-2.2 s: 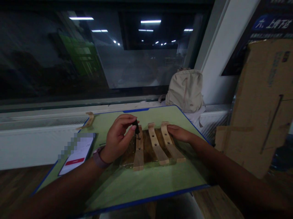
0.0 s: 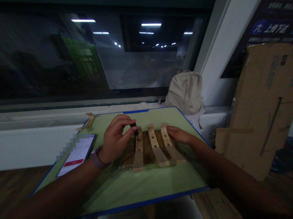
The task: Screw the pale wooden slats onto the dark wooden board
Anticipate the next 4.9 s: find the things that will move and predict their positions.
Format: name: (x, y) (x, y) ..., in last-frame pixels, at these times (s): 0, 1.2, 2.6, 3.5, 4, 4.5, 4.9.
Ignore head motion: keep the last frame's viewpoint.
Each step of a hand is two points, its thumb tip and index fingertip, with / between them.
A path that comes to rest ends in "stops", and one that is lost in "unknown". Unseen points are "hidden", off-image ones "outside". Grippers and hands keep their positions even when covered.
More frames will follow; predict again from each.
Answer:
left hand: (136, 128)/(136, 122) (135, 129)/(133, 126) (135, 129)/(136, 122) (138, 130)/(135, 123) (135, 128)/(138, 121) (132, 124)/(133, 117) (133, 124)/(130, 120)

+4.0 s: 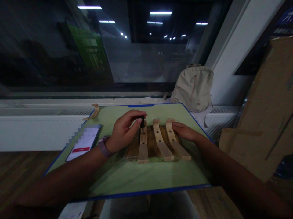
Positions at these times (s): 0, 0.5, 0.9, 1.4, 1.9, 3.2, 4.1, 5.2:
left hand: (141, 121)/(145, 114) (138, 117)/(139, 111) (139, 117)/(137, 113) (138, 118)/(137, 113) (137, 117)/(140, 109) (138, 117)/(140, 110) (140, 119)/(142, 113) (139, 119)/(139, 113)

